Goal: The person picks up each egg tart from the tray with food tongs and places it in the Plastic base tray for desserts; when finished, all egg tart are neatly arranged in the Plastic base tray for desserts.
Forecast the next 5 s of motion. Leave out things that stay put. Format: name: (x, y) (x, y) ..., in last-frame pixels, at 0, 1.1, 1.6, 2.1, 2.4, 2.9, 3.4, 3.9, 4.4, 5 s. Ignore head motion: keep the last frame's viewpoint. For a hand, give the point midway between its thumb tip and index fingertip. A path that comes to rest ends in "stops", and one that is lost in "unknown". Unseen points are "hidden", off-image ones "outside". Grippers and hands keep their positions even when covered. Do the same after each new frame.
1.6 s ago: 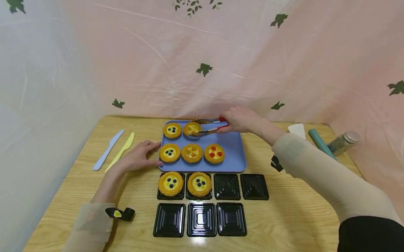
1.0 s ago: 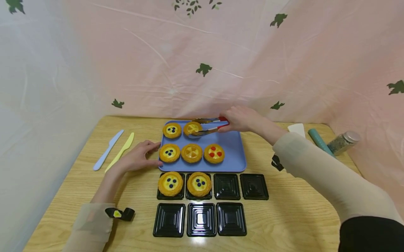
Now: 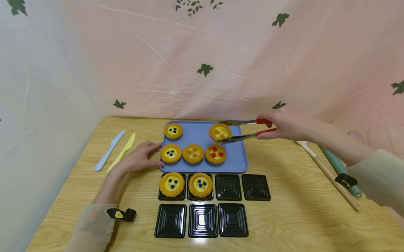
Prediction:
metal tongs with red handles: (254, 129) (266, 172) (265, 175) (264, 175) (264, 175) (263, 176) (263, 176) (264, 176) (265, 175) (247, 134)
egg tart with yellow fruit pieces: (220, 132) (230, 179) (231, 182) stops
right hand: (259, 133) (270, 173) (269, 176) (267, 175) (267, 175) (266, 176) (267, 177) (267, 177) (267, 176) (251, 139)

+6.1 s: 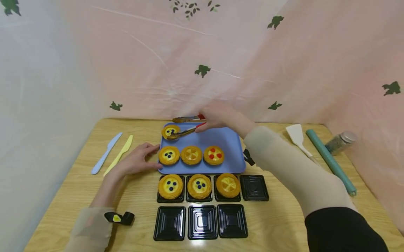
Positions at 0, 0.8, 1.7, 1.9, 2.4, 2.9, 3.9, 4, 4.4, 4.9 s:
metal tongs with red handles: (196, 124) (193, 126) (193, 125) (194, 125) (209, 120) (259, 122) (292, 175) (293, 176) (292, 180) (291, 180)
egg tart with blueberries: (171, 132) (171, 132) (171, 131) (172, 130) (184, 126) (227, 124) (254, 176) (255, 178) (254, 182) (255, 183)
right hand: (201, 127) (199, 128) (199, 128) (200, 127) (213, 123) (264, 127) (297, 180) (297, 181) (297, 185) (296, 185)

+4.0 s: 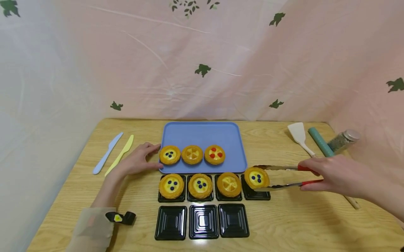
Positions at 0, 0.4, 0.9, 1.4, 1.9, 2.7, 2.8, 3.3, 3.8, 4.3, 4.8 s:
metal tongs with red handles: (295, 176) (295, 180) (294, 180) (294, 180) (294, 180) (282, 156) (275, 153) (249, 147) (243, 149) stops
right hand: (300, 181) (300, 185) (299, 185) (299, 185) (299, 186) (285, 161) (279, 157) (254, 151) (248, 152) stops

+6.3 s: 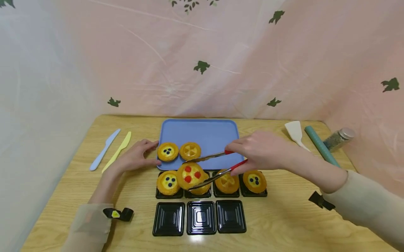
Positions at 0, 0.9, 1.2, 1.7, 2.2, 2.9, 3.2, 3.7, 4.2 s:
metal tongs with red handles: (224, 163) (199, 196) (198, 195) (198, 195) (198, 196) (198, 196) (198, 195) (206, 172) (222, 142)
egg tart with strawberries: (191, 176) (168, 218) stops
right hand: (230, 164) (206, 196) (205, 195) (204, 194) (205, 196) (204, 195) (204, 195) (209, 172) (226, 145)

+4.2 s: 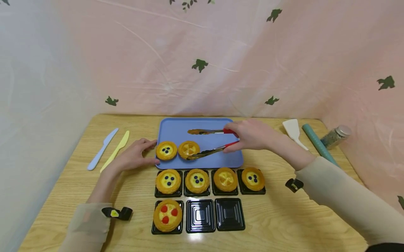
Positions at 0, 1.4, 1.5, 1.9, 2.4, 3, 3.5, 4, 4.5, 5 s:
metal tongs with red handles: (221, 140) (218, 144) (218, 144) (217, 143) (217, 143) (218, 144) (225, 142) (237, 167) (240, 192) (238, 197)
egg tart with yellow fruit pieces: (189, 150) (189, 151) (189, 151) (189, 149) (189, 149) (190, 150) (194, 147) (199, 178) (201, 207) (202, 212)
right hand: (225, 144) (222, 147) (222, 147) (221, 146) (221, 146) (223, 147) (231, 147) (241, 169) (242, 193) (241, 198)

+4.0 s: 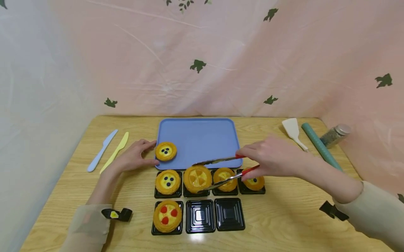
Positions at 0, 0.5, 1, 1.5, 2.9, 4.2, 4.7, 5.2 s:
metal tongs with red handles: (236, 167) (239, 192) (237, 197) (236, 198) (237, 197) (201, 137) (193, 140) (192, 142)
egg tart with yellow fruit pieces: (198, 179) (201, 208) (201, 213) stops
right hand: (240, 170) (241, 193) (240, 198) (240, 199) (239, 196) (205, 139) (198, 142) (197, 144)

